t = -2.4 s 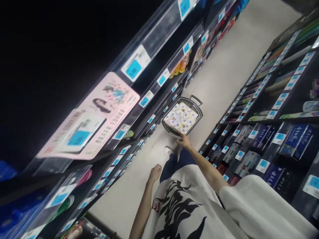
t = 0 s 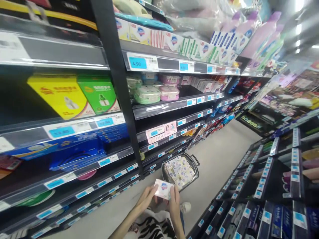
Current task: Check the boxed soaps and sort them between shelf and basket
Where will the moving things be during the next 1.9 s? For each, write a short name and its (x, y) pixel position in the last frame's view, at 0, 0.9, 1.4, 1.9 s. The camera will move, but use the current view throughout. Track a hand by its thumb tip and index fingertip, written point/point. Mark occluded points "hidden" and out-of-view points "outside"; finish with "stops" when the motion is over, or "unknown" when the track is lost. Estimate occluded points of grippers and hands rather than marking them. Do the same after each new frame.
white and pink Safeguard soap box: (163, 189) (157, 187) (164, 203) (165, 201)
left hand: (159, 184)/(159, 197) (154, 196)/(150, 198) (168, 227)/(174, 223) (164, 219)/(165, 216)
right hand: (172, 186)/(169, 187) (160, 185)/(165, 169) unknown

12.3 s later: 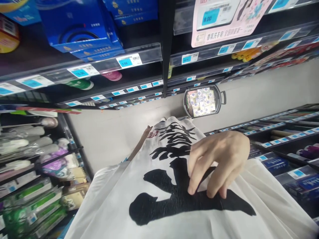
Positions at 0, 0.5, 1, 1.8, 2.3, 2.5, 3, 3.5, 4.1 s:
white and pink Safeguard soap box: hidden (142, 117) (141, 101) (134, 127) (142, 123) (139, 125) (138, 127) (149, 134) (154, 132)
right hand: (238, 213)/(218, 199) (234, 215)/(212, 203) outside/(195, 215) outside outside outside outside/(129, 233) (159, 145)/(159, 137) (159, 143)/(163, 138)

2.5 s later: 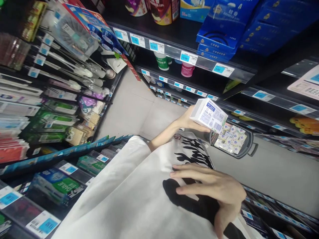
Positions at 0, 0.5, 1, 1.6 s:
white and pink Safeguard soap box: (210, 116) (209, 115) (217, 127) (219, 127)
left hand: (210, 133)/(213, 113) (206, 137)/(214, 111) (210, 136)/(222, 114) (214, 136)/(221, 116)
right hand: outside/(176, 192) (210, 219)/(188, 182) (223, 139)/(215, 135) (215, 139)/(218, 138)

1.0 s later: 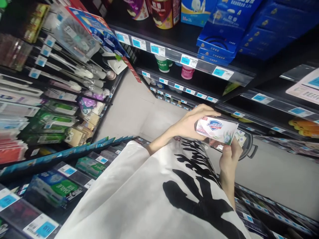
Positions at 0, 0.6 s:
right hand: (224, 142)/(216, 138) (215, 142)/(218, 141)

